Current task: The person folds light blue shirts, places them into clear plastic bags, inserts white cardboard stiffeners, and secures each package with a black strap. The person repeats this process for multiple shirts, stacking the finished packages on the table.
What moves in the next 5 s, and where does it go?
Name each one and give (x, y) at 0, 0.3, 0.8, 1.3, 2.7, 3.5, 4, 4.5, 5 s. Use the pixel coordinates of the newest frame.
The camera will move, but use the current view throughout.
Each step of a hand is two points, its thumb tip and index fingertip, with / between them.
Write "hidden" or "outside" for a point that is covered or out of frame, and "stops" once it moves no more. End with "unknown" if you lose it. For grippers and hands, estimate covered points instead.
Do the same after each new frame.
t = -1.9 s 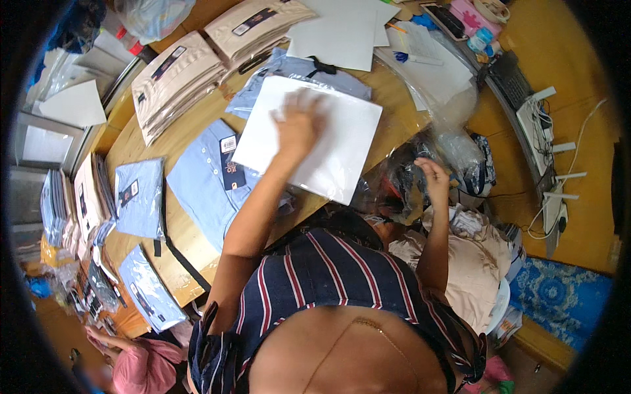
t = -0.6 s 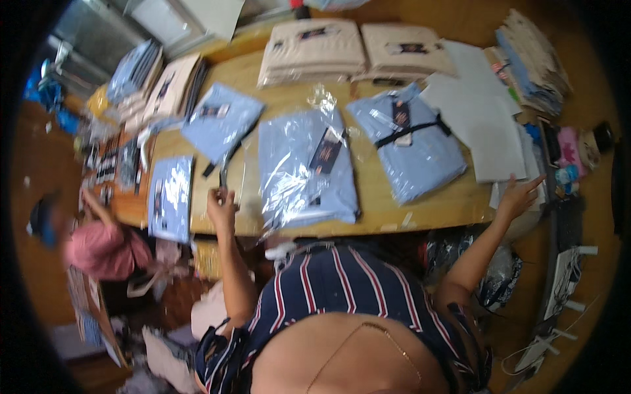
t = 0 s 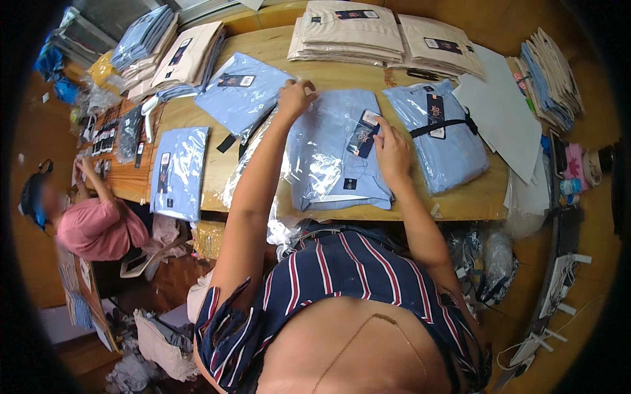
clear plastic bag: (291, 167) (291, 151) (319, 152) (326, 22) (329, 63) (322, 82) (327, 101) (331, 116) (340, 126)
left hand: (313, 97)/(309, 90) (310, 99)/(301, 89) (306, 98)/(300, 96) (249, 19)/outside (283, 103)/(284, 101) (278, 127)/(276, 124) (282, 142)/(281, 145) (282, 153)/(284, 151) (288, 168)/(288, 170)
right hand: (372, 138)/(378, 116) (354, 126)/(370, 109) (371, 114)/(363, 108) (404, 28)/(379, 29) (369, 97)/(359, 98) (365, 107)/(367, 104) (377, 135)/(378, 133) (382, 148)/(384, 147) (390, 164)/(393, 166)

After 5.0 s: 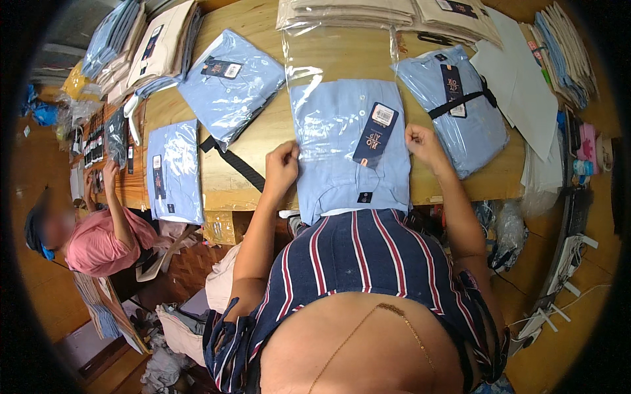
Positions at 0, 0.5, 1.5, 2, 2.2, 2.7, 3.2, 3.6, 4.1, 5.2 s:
folded light blue shirt: (351, 148) (351, 148) (398, 161) (497, 148) (406, 136) (356, 111) (356, 103) (353, 100) (353, 101) (361, 88)
clear plastic bag: (345, 98) (349, 145) (378, 149) (464, 129) (403, 123) (352, 106) (354, 101) (351, 100) (351, 99) (358, 81)
left hand: (291, 153)/(292, 156) (297, 220)/(297, 222) (432, 154)/(436, 134) (413, 52)/(386, 8) outside (315, 160)/(318, 154) (302, 131)/(305, 142) (304, 131)/(299, 134) (310, 127)/(302, 105) (281, 103)/(283, 91)
right hand: (405, 141)/(408, 143) (408, 205)/(410, 205) (453, 219)/(459, 211) (507, 149)/(523, 114) (502, 47)/(494, 22) (407, 154)/(403, 149) (413, 127)/(411, 132) (409, 117)/(412, 116) (400, 119)/(398, 99) (430, 102)/(434, 83)

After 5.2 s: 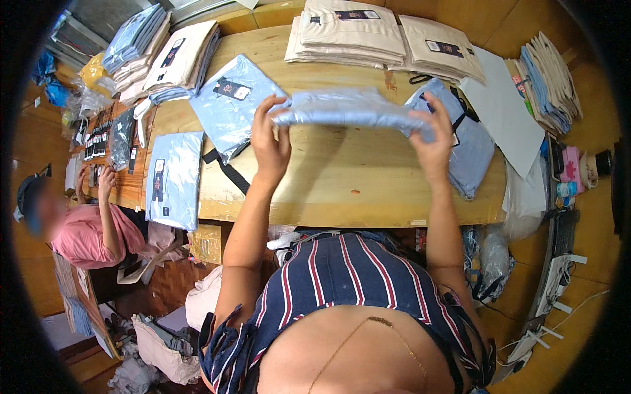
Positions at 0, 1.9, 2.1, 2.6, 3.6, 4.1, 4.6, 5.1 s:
folded light blue shirt: (350, 108) (363, 168) (426, 125) (262, 95) (274, 160) (289, 165) (232, 170) (184, 155)
clear plastic bag: (350, 108) (363, 168) (426, 125) (262, 95) (274, 160) (289, 165) (232, 170) (184, 155)
folded light blue shirt: (235, 103) (235, 103) (235, 103) (235, 103) (284, 157) (297, 163) (237, 172) (194, 157)
clear plastic bag: (235, 103) (235, 103) (235, 103) (235, 103) (284, 157) (297, 163) (237, 172) (194, 157)
bagged light blue shirt: (174, 180) (174, 180) (174, 180) (174, 180) (174, 180) (181, 180) (106, 142) (130, 139)
black strap: (227, 171) (241, 170) (245, 172) (210, 190) hidden hidden hidden hidden
left hand: (283, 123)/(287, 111) (300, 149)/(303, 134) (298, 190)/(305, 173) (195, 161)/(217, 153) (255, 186)/(233, 166) (178, 210)/(177, 211) (74, 177)/(83, 158) (110, 180)/(115, 169)
right hand: (412, 130)/(416, 112) (406, 157)/(417, 134) (449, 120)/(463, 91) (288, 79)/(289, 63) (322, 141)/(332, 121) (333, 151)/(340, 133) (263, 154)/(271, 134) (220, 122)/(230, 100)

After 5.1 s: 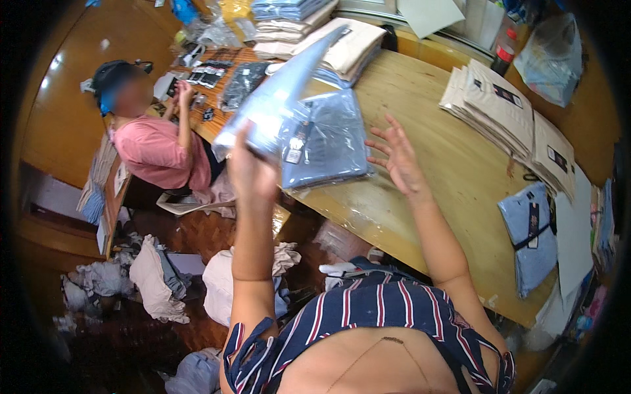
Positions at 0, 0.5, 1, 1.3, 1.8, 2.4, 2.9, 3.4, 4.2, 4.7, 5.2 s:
folded light blue shirt: (323, 138) (323, 138) (329, 143) (334, 145) (334, 145) (315, 136) (262, 129) (298, 116) (307, 140) stops
clear plastic bag: (323, 138) (323, 138) (329, 143) (334, 145) (334, 145) (315, 136) (262, 129) (298, 116) (307, 140) stops
folded light blue shirt: (325, 144) (325, 144) (332, 148) (332, 148) (332, 148) (332, 148) (332, 148) (353, 132) (428, 199) (426, 203) (329, 184)
clear plastic bag: (325, 144) (325, 144) (332, 148) (332, 148) (332, 148) (332, 148) (332, 148) (353, 132) (428, 199) (426, 203) (329, 184)
bagged light blue shirt: (281, 94) (409, 189) (435, 195) (428, 195) (442, 210) (438, 214) (438, 214) (438, 214) (438, 214) (467, 238) (396, 126)
left hand: (246, 120)/(253, 113) (397, 246)/(400, 246) (345, 185)/(353, 164) (402, 224)/(421, 212) (445, 249)/(457, 236) (322, 147)/(327, 130) (233, 133)/(232, 125) (279, 151)/(281, 132) (401, 193)/(395, 178) (402, 198)/(396, 183) (298, 189)/(289, 158)
right hand: (386, 135)/(390, 117) (444, 198)/(456, 180) (474, 184)/(481, 164) (452, 199)/(463, 179) (416, 378)/(391, 373) (416, 380)/(394, 379) (414, 144)/(411, 135) (391, 99)/(395, 104) (434, 214)/(440, 194) (485, 239)/(492, 233) (441, 130)/(447, 123)

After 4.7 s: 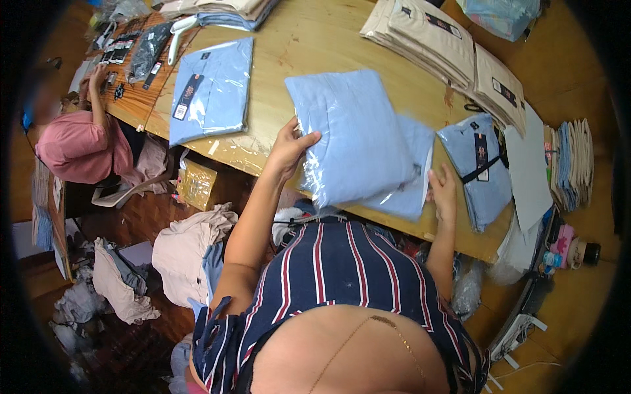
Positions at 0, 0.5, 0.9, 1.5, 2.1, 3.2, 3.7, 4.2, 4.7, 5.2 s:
folded light blue shirt: (350, 136) (213, 127) (350, 135) (352, 135) hidden (368, 138) (364, 150) (338, 150) (343, 154) (346, 155)
clear plastic bag: (350, 136) (213, 127) (350, 135) (353, 135) (367, 146) (388, 157) (382, 157) (359, 153) (355, 156) (346, 154)
bagged light blue shirt: (406, 172) (313, 60) (300, 39) stops
left hand: (319, 133)/(313, 118) (185, 141)/(176, 108) (290, 135)/(279, 105) (386, 131)/(394, 119) unknown
right hand: (427, 173)/(434, 166) (362, 57)/(371, 51) (427, 138)/(427, 130) (418, 181)/(421, 176) (445, 200)/(450, 197) (445, 221)/(443, 204) (448, 214)/(447, 207) (425, 189)/(419, 182) (399, 157)/(403, 158) (397, 161)/(400, 152)

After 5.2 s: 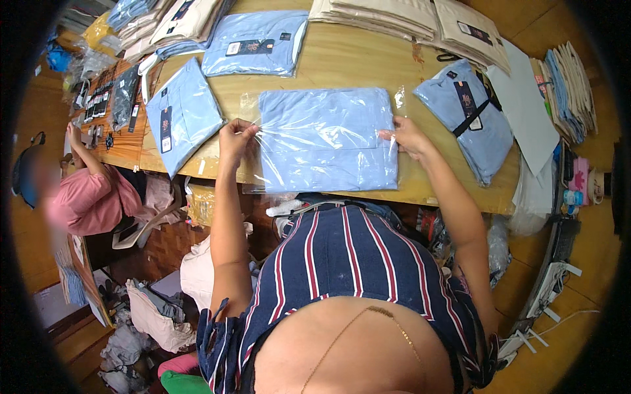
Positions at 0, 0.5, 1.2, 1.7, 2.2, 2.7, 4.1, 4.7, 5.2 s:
folded light blue shirt: (327, 140) (367, 136) (361, 144) (366, 108) (361, 122) (361, 134) stops
clear plastic bag: (317, 140) (226, 116) (258, 85) (258, 85) (258, 85) (258, 85) (256, 3) outside outside
left hand: (255, 126)/(251, 128) (152, 71)/(147, 74) (310, 157)/(291, 152) (303, 115)/(284, 108) (314, 178)/(317, 171) (351, 209)/(362, 187) outside outside outside
right hand: (378, 132)/(382, 123) (417, 149)/(424, 142) (339, 87)/(342, 76) (384, 48)/(373, 35) (418, 171)/(409, 168) (395, 118)/(390, 98) (349, 24)/outside outside (374, 30)/(360, 17)

